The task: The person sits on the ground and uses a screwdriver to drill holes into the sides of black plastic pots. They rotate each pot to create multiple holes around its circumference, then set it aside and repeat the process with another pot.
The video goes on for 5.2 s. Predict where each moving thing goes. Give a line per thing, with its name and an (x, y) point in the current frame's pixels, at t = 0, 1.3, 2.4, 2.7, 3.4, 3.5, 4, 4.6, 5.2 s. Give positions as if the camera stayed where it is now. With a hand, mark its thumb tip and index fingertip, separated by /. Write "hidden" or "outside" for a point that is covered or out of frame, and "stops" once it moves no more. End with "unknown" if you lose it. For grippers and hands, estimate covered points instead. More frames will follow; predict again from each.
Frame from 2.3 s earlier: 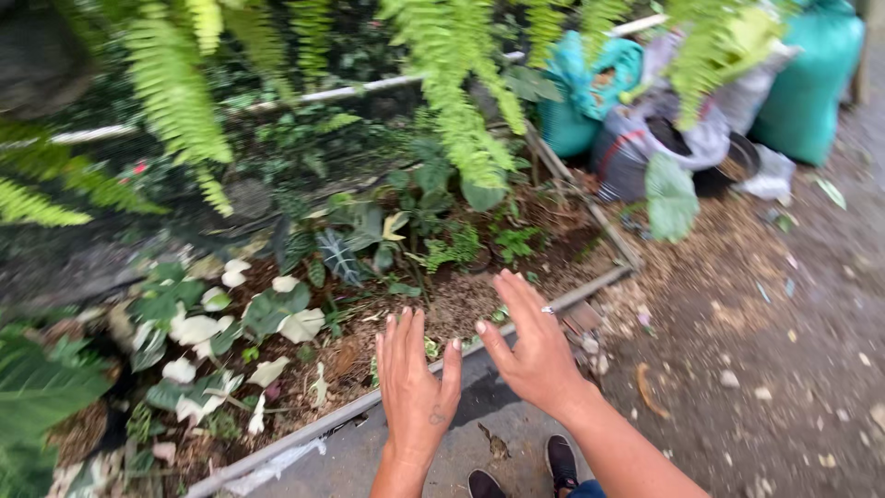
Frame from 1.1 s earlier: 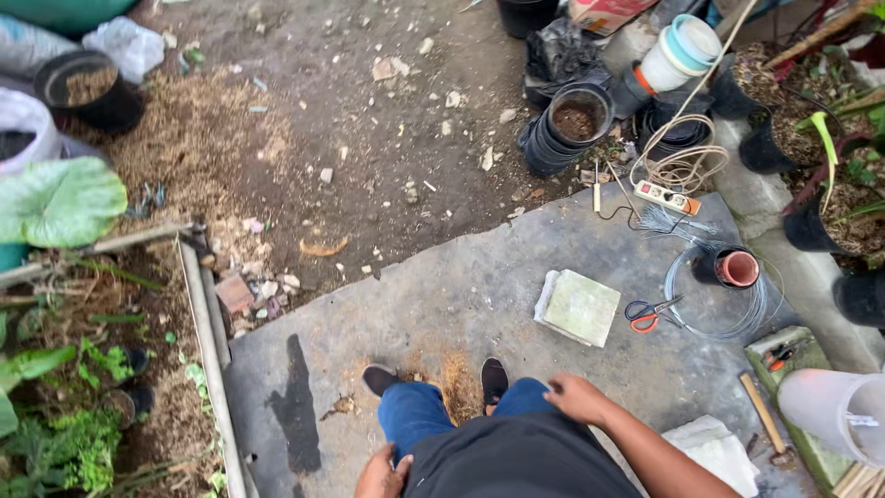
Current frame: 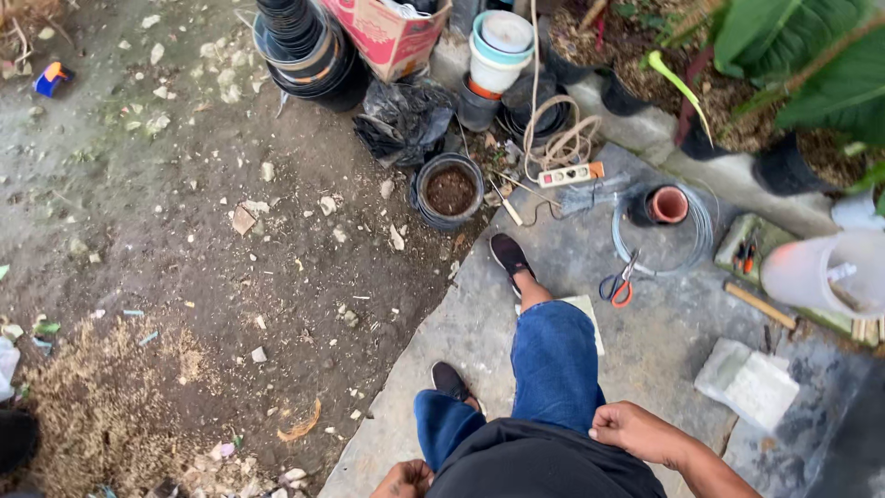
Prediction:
small black plastic pot: (449, 190) (449, 190) (449, 190) (449, 190) (449, 190) (449, 190) (449, 190) (448, 186) (406, 191)
cream-handled soldering iron (screwdriver-like tool): (507, 206) (507, 206) (507, 206) (507, 206) (507, 206) (507, 206) (507, 206) (505, 197) (530, 150)
thin gray wire piece: (513, 181) hidden hidden hidden (472, 151) (471, 149) (464, 138) stops
greenish-white block seat: (578, 321) (557, 330) (544, 322) stops
left hand: (447, 467)/(446, 474) (456, 322)/(444, 325) (456, 289)/(433, 285) (466, 272)/(451, 267) (495, 264)/(486, 257) (488, 257)/(481, 250) (471, 220)/(465, 211) (466, 219)/(463, 213) (403, 230)/(406, 226)
right hand: (590, 434)/(602, 442) (517, 325)/(511, 307) (501, 348)/(505, 338) (470, 305)/(462, 298) (481, 151)/(481, 155) (471, 146)/(471, 146) (512, 206)/(515, 205) (503, 211)/(511, 205) (537, 165)/(531, 163)

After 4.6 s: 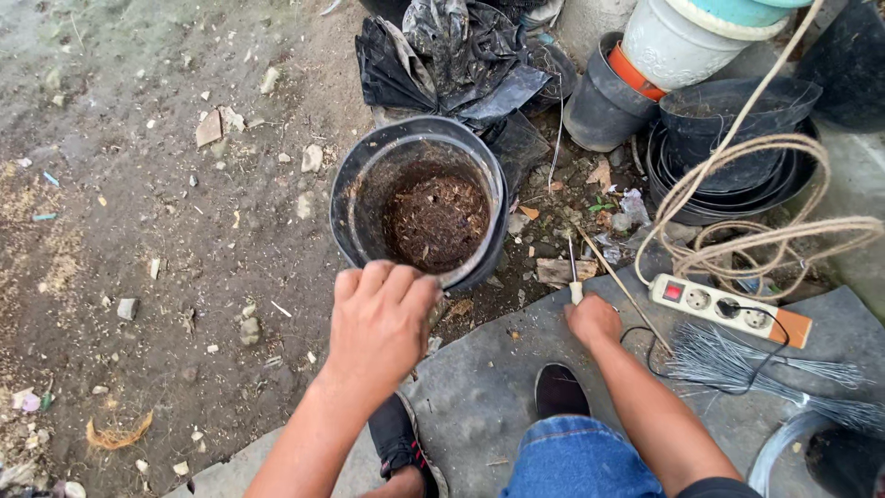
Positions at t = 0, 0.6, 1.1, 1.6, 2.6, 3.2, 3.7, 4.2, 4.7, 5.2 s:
small black plastic pot: (419, 205) (247, 157) (393, 407) (452, 370) (426, 364) (425, 341) (417, 337) (418, 337) (408, 332) (402, 329)
cream-handled soldering iron (screwdriver-like tool): (575, 281) (665, 222) (639, 224) (624, 260) (515, 374) (508, 373) stops
left hand: (433, 294)/(430, 280) (179, 251)/(187, 246) (324, 408)/(319, 402) (427, 373)/(418, 377) (429, 365)/(425, 355) (427, 351)/(428, 343) (431, 353)/(432, 346) (432, 355)/(435, 349) stops
right hand: (560, 300)/(580, 298) (665, 258)/(653, 248) (659, 261)/(646, 240) (630, 287)/(622, 268) (548, 396)/(548, 372) (540, 393)/(559, 385) (542, 392)/(558, 381) (541, 392)/(554, 380) (542, 389)/(556, 377) (542, 388)/(553, 370)

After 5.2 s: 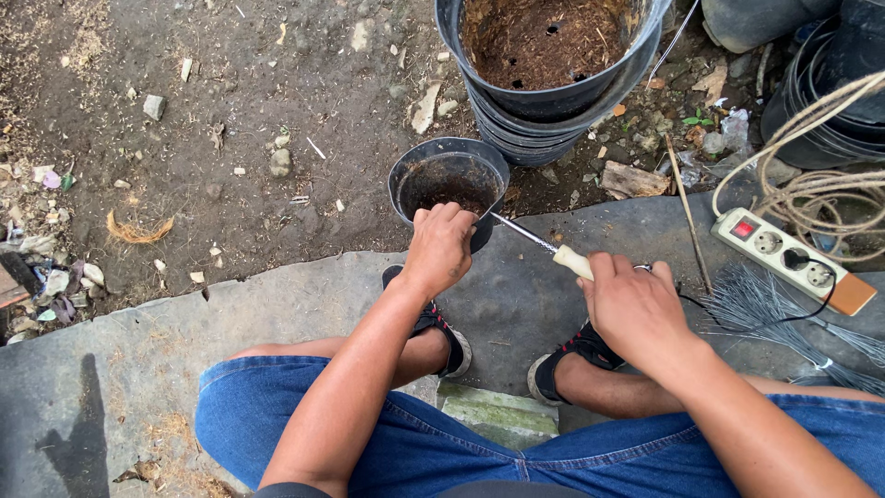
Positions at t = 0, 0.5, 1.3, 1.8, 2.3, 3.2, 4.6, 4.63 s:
small black plastic pot: (449, 191) (447, 184) (447, 188) (461, 217) (459, 210) (444, 190) (438, 174) (437, 174)
left hand: (468, 232)/(475, 224) (459, 239)/(474, 224) (471, 229)/(476, 220) (458, 226)/(455, 217) (465, 228)/(465, 220) (468, 233)/(474, 223) stops
right hand: (581, 282)/(597, 270) (579, 286)/(593, 277) (578, 279)/(598, 271) (575, 280)/(590, 276) (573, 279)/(589, 273) (572, 282)/(590, 277) (565, 284)/(572, 290) (565, 283)/(574, 285)

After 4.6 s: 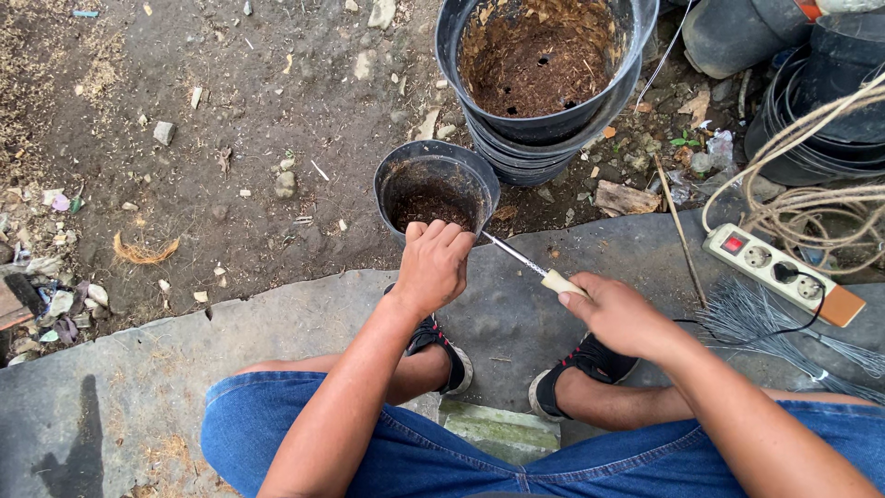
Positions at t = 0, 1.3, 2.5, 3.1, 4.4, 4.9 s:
small black plastic pot: (437, 194) (436, 189) (466, 241) (477, 249) (462, 230) (430, 225)
cream-handled soldering iron (screwdriver-like tool): (545, 277) (546, 275) (545, 271) (549, 270) (554, 269) (555, 258)
left hand: (462, 252)/(470, 245) (460, 251)/(468, 243) (482, 256)/(483, 249) (484, 256)/(486, 247) (482, 247)/(487, 241) (429, 238)/(427, 226)
right hand: (563, 297)/(572, 300) (559, 293)/(559, 305) (568, 283)/(572, 277) (578, 283)/(579, 276) (573, 286)/(584, 282) (578, 285)/(582, 266)

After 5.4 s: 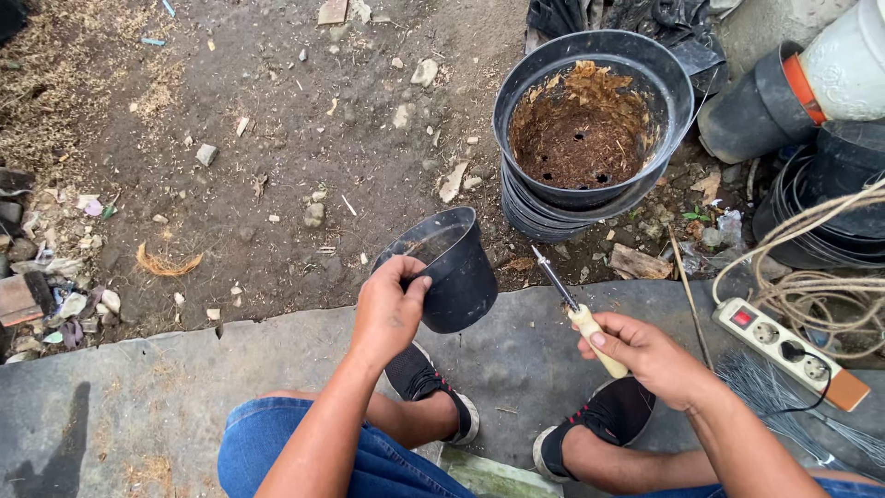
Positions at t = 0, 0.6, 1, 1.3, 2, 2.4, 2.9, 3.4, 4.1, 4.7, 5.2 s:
small black plastic pot: (442, 270) (470, 284) (477, 291) (469, 284) (460, 276) (461, 278) (467, 277) (460, 269) (460, 264) (466, 258) (487, 278)
cream-handled soldering iron (screwdriver-like tool): (575, 310) (564, 309) (555, 311) (554, 310) (557, 308) (557, 304) (559, 304) (563, 302) (548, 312) (552, 319) (565, 334)
left hand: (425, 279)/(420, 275) (453, 278)/(449, 268) (462, 282)/(457, 272) (461, 283)/(457, 274) (457, 280)/(452, 271) (457, 283)/(453, 278) (466, 288)/(463, 279) (459, 279)/(456, 274) (463, 281)/(462, 275) (477, 283)/(477, 277) (507, 304)/(509, 297)
right hand: (593, 336)/(577, 331) (577, 340)/(570, 329) (569, 342)/(569, 325) (568, 338)/(572, 318) (572, 335)/(578, 319) (572, 332)/(581, 314) (574, 334)/(587, 316) (581, 329)/(594, 314) (569, 339)/(574, 317) (570, 341)/(576, 329) (573, 348)/(591, 346)

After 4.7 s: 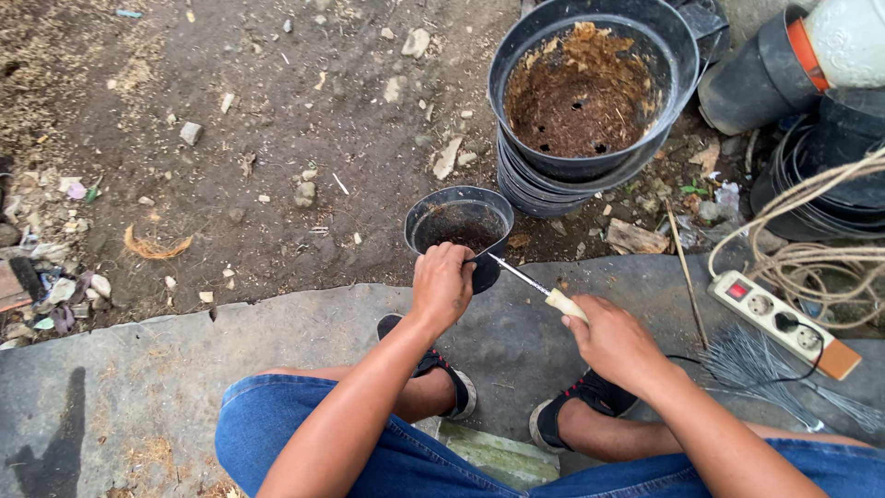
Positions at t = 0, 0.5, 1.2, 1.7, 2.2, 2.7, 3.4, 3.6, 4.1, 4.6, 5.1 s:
small black plastic pot: (462, 235) (483, 255) (485, 255) (483, 255) (484, 256) (485, 255) (486, 244) (484, 243) stops
cream-handled soldering iron (screwdriver-like tool): (549, 295) (561, 309) (563, 305) (561, 304) (560, 304) (567, 302) (576, 295) (576, 297) (565, 301) stops
left hand: (473, 260)/(473, 254) (503, 281)/(505, 274) (497, 280)/(503, 274) (495, 280)/(503, 270) (499, 278)/(505, 271) (501, 278)/(509, 273) (501, 270)/(506, 262) (502, 269)/(506, 262) (494, 270)/(499, 261) stops
right hand: (567, 316)/(573, 304) (569, 323)/(588, 321) (572, 323)/(589, 315) (572, 322)/(587, 314) (576, 323)/(592, 309) (578, 316)/(591, 308) (593, 307)/(596, 301) (591, 314)/(597, 306) (575, 326)/(586, 312) (570, 330)/(583, 317) (564, 330)/(580, 315)

